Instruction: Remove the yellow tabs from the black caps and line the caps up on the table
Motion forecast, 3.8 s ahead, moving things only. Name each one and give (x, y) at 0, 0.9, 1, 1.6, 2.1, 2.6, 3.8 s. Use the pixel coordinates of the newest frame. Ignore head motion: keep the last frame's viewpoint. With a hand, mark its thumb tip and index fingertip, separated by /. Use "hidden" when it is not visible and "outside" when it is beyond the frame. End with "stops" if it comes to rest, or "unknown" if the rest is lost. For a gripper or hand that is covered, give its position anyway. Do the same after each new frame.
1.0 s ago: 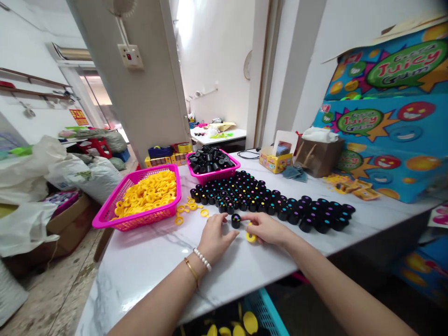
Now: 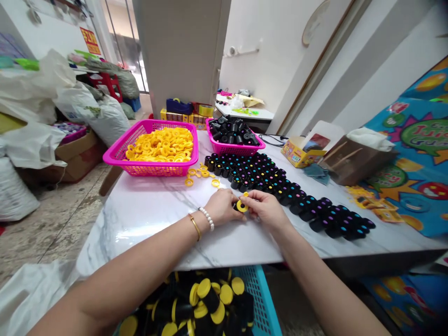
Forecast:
black cap: (239, 205) (229, 207) (227, 208) (227, 210) (227, 211) (229, 214) (237, 216)
left hand: (247, 219)/(240, 208) (249, 218)/(239, 209) (246, 219)/(239, 210) (240, 218)/(238, 210) (240, 218)/(237, 209) (239, 219)/(238, 211) (237, 182)/(243, 207)

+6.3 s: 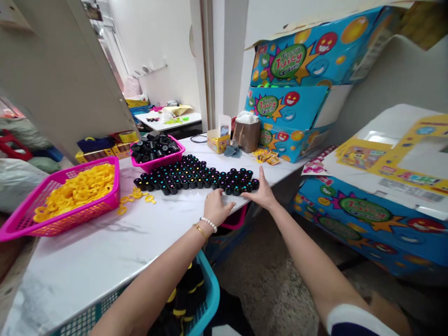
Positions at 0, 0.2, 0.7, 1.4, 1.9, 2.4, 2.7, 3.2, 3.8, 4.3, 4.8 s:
bunch of black caps: (237, 187) (237, 189) (234, 192) (223, 193) (223, 193) (223, 193) (223, 194) (223, 193) (205, 206) (170, 206) (172, 206)
left hand: (233, 202)/(224, 192) (236, 199)/(224, 189) (233, 200)/(224, 190) (228, 203)/(209, 182) (226, 201)/(212, 183) (225, 200)/(213, 185) (224, 200)/(213, 186) (224, 199)/(213, 185) (205, 213)/(199, 196) (168, 209)/(159, 194) (128, 210)/(131, 209)

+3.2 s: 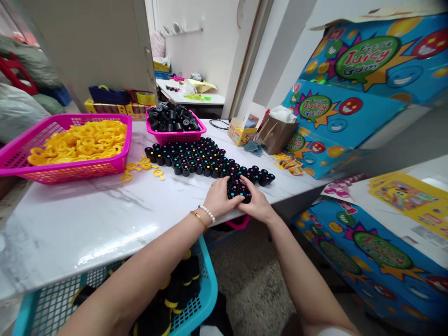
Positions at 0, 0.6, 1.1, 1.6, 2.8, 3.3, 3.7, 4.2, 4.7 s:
bunch of black caps: (239, 189) (217, 198) (180, 187) stops
yellow ring tab: hidden hidden hidden (127, 178) hidden (155, 230) (148, 226) (152, 229) (151, 229)
black cap: hidden hidden hidden (159, 197) (165, 195) (156, 229) stops
left hand: (241, 197)/(231, 178) (219, 207)/(215, 186) (179, 192)/(173, 172) (135, 180)/(138, 179) (167, 205)/(160, 191) (159, 235)/(154, 228) (159, 236)/(153, 229) (158, 237)/(151, 234) (159, 237)/(150, 235)
right hand: (238, 203)/(241, 176) (214, 210)/(216, 183) (175, 200)/(181, 171) (187, 187)/(191, 174) unknown

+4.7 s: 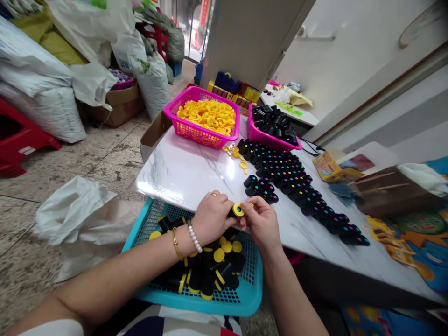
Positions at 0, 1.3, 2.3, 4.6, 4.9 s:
yellow ring tab: (238, 210) (239, 211) (225, 254) hidden hidden
black cap: (234, 212) (234, 213) (224, 258) hidden hidden
yellow ring tab: hidden hidden hidden (260, 228) (239, 207)
left hand: (239, 220)/(230, 213) (243, 201)/(235, 217) unknown
right hand: (242, 203)/(245, 206) (246, 203)/(241, 204) (227, 254)/(220, 250) (264, 241)/(258, 235) (247, 199)/(245, 204)

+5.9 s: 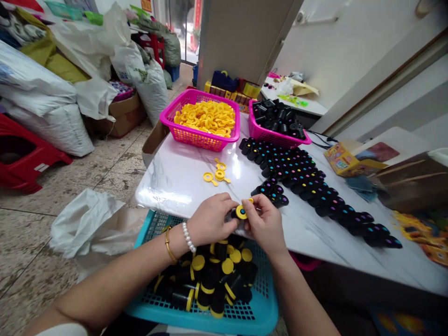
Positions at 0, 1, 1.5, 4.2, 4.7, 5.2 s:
black cap: (236, 214) (244, 220) (241, 219) hidden hidden hidden
yellow ring tab: (208, 176) (208, 176) (208, 176) hidden (229, 206) (230, 204)
black cap: hidden hidden hidden (246, 200) (224, 208) (231, 210)
left hand: (237, 220)/(236, 217) (244, 207)/(238, 214) (249, 228)/(246, 212) (254, 210)/(248, 197) (234, 217)/(233, 210) (236, 198)/(235, 207)
right hand: (243, 201)/(247, 209) (240, 207)/(244, 216) (251, 208)/(250, 212) unknown

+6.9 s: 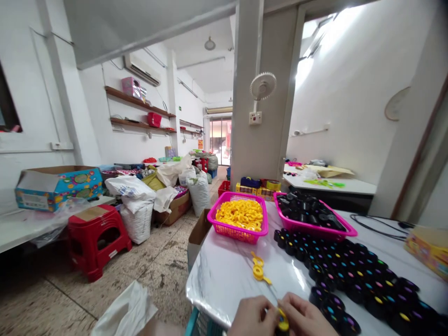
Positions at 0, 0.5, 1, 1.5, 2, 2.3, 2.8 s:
yellow ring tab: (283, 322) (282, 321) (292, 333) (279, 311) outside hidden hidden
black cap: (281, 329) (277, 324) outside (276, 316) outside hidden hidden
left hand: (275, 308)/(276, 314) (286, 328)/(283, 318) outside/(290, 327) (278, 328)/(283, 322) (257, 274)/(259, 276) (257, 274)/(258, 271) (251, 267)/(249, 274)

